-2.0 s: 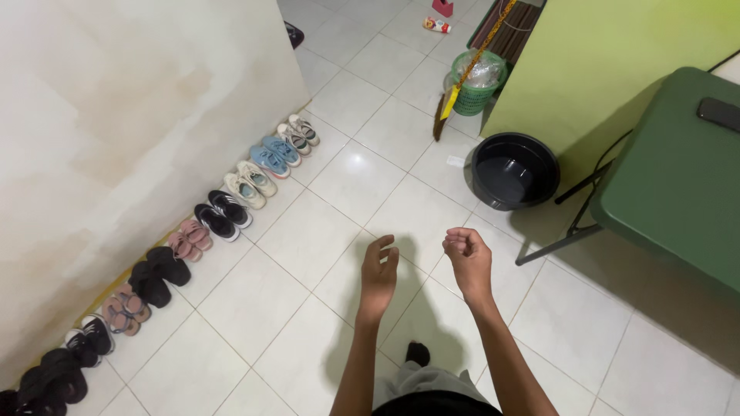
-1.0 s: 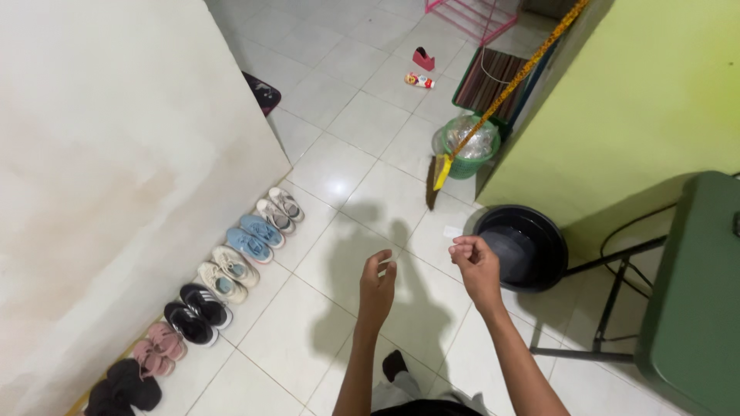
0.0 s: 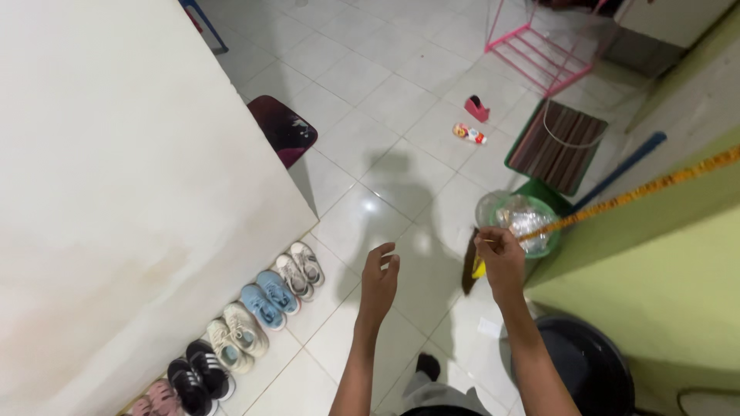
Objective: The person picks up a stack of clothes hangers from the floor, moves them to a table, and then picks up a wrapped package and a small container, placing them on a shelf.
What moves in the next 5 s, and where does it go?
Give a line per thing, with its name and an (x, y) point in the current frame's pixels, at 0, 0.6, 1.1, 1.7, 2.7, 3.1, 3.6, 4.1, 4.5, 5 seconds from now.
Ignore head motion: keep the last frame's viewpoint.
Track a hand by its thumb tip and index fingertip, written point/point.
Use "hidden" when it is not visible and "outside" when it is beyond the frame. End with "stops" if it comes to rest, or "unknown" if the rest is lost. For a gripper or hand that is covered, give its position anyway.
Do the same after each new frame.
left hand: (395, 256)/(391, 244) (389, 163)/(387, 157) (362, 106)/(362, 104) (342, 64)/(341, 64) outside outside outside outside outside outside
right hand: (479, 240)/(482, 232) (445, 156)/(447, 150) (413, 106)/(414, 102) (380, 55)/(381, 52) outside outside outside outside outside outside

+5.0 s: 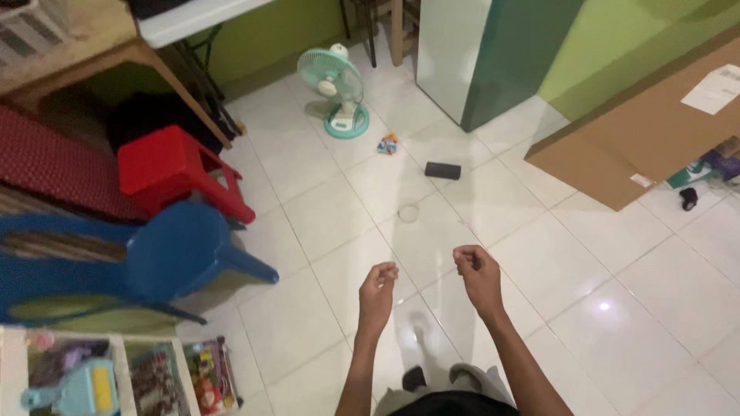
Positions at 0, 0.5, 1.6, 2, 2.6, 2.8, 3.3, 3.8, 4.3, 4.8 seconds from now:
colorful egg-shaped snack package: (387, 144) (387, 144) (387, 144) (387, 144) (387, 144) (387, 144) (387, 144) (392, 152) (399, 161) (394, 147)
left hand: (392, 273)/(394, 267) (371, 199)/(364, 202) (370, 91)/(367, 95) (365, 59)/(362, 63) (373, 91)/(370, 93) (376, 109)/(373, 111) (380, 148)/(378, 146) (390, 153)/(385, 149) (390, 168)/(385, 167) (384, 152)/(385, 148)
right hand: (454, 253)/(454, 255) (430, 177)/(433, 175) (427, 52)/(433, 55) (418, 19)/(422, 23) (408, 55)/(412, 62) (406, 78)/(410, 83) (403, 137)/(406, 136) (400, 158)/(410, 154) (404, 168)/(407, 166) (405, 153)/(405, 151)

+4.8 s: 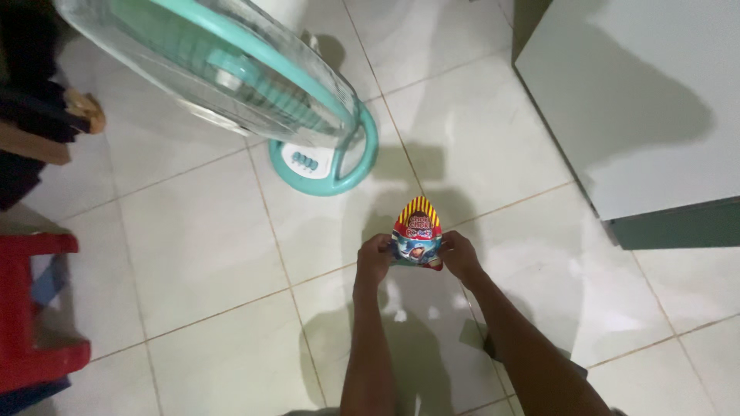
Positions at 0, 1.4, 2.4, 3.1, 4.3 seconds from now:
colorful egg-shaped snack package: (416, 235) outside hidden hidden hidden
left hand: (390, 250)/(394, 238) outside unknown
right hand: (440, 252)/(440, 242) outside/(363, 337) unknown

